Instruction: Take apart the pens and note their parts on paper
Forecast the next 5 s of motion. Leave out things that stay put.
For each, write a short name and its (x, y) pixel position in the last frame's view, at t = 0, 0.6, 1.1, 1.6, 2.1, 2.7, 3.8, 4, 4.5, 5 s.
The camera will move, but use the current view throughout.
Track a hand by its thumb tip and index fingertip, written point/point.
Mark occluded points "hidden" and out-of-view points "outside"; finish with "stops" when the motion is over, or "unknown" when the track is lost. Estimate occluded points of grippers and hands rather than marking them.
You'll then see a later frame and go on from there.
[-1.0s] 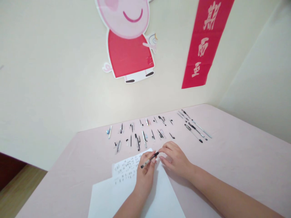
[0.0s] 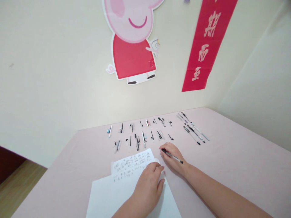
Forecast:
clear pen with black grip: (172, 156) (170, 150) (160, 158) (158, 161) (157, 161) (158, 162) (159, 161) (165, 154) (163, 157) (161, 159)
large white sheet with handwriting: (133, 193) (137, 193) (142, 196) stops
left hand: (160, 181)/(166, 169) (155, 197)/(157, 177) (159, 193)/(157, 176) stops
right hand: (162, 151)/(160, 151) (156, 151)/(156, 152) (149, 165)/(149, 165) (150, 167)/(150, 169) (150, 167)/(150, 169) (150, 167)/(150, 170) (151, 165)/(152, 168) (152, 157)/(153, 160) (152, 159)/(151, 160) (153, 166)/(152, 167)

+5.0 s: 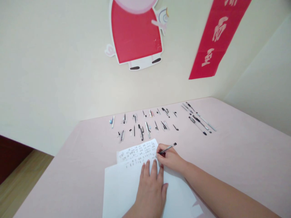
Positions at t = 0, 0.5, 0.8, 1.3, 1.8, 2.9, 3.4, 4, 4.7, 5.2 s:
clear pen with black grip: (167, 149) (171, 144) (185, 134) (178, 134) (179, 131) hidden (176, 147) (171, 143) (178, 143) (175, 145)
pen cap with black clip: (176, 127) (176, 127) (176, 127) (173, 129) (175, 131) (152, 148) (154, 149) (156, 150) (155, 150) (157, 153)
left hand: (166, 182)/(163, 165) (166, 182)/(163, 165) (167, 181)/(164, 165) (164, 182)/(162, 164) (165, 157)/(168, 151) (154, 149)/(155, 146) (155, 152)/(158, 149) (156, 152)/(160, 149) (156, 151)/(158, 149) (159, 154)/(162, 151)
right hand: (159, 155)/(158, 156) (161, 145)/(160, 146) (180, 127)/(177, 124) (176, 133)/(174, 127) (178, 131)/(176, 126) unknown

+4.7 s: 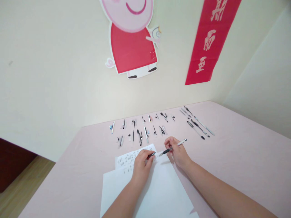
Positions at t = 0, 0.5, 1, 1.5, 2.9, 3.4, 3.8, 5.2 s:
clear pen with black grip: (173, 147) (170, 150) (168, 151) (167, 150) (157, 144) (153, 147) (152, 150) (181, 115)
pen cap with black clip: (152, 154) (154, 158) (156, 158) (155, 158) (147, 152) (142, 150) (141, 148) (176, 111)
left hand: (153, 156)/(155, 154) (156, 159)/(158, 156) (156, 159)/(159, 158) (156, 160)/(159, 157) (150, 153)/(153, 152) (144, 149)/(143, 148) (142, 149)/(141, 146) (158, 165)/(162, 160)
right hand: (170, 138)/(165, 145) (167, 140)/(163, 148) (164, 141)/(153, 150) (162, 142)/(151, 149) (164, 140)/(165, 131) (164, 142)/(164, 143) (163, 152)/(159, 153) (185, 118)/(184, 119)

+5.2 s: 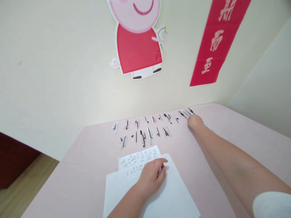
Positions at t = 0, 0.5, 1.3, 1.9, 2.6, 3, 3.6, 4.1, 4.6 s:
right hand: (189, 120)/(188, 121) (188, 120)/(188, 121) (171, 137)/(170, 139) (168, 133)/(167, 127) (171, 131)/(168, 128) (169, 131)/(168, 127) (164, 134)/(165, 128) stops

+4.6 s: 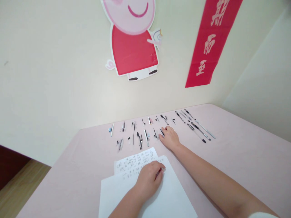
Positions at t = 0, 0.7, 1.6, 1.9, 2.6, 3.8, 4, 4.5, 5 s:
transparent pen barrel: hidden hidden hidden hidden (168, 141) (150, 153) stops
thin black pen refill: (162, 132) (163, 132) (166, 139) (167, 141) (163, 139) stops
short black pen part: hidden (161, 135) (163, 140) (164, 143) stops
left hand: (160, 172)/(166, 170) (160, 172)/(166, 170) (160, 172)/(166, 170) (160, 172)/(166, 170) (161, 171)/(166, 170) (147, 151)/(150, 151) (145, 150)/(148, 150) stops
right hand: (160, 134)/(162, 129) (161, 136)/(163, 128) (165, 139)/(163, 135) (164, 141)/(164, 137) (169, 141)/(167, 138) (159, 147)/(158, 143) (168, 139)/(166, 137) (167, 143)/(165, 142) (168, 143)/(166, 143)

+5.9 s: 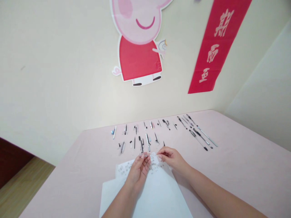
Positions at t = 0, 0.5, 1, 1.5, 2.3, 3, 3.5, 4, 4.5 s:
short black pen part: (164, 149) (164, 149) (164, 149) (164, 149) (165, 149) (163, 150) (157, 156) (156, 158) (155, 158)
right hand: (158, 156)/(157, 156) (157, 157)/(159, 157) (159, 156)/(160, 156) (169, 147)/(166, 147) (164, 150)/(162, 149) (162, 150)/(159, 151) (159, 157)/(157, 158) (157, 157)/(157, 158) (157, 159)/(157, 158)

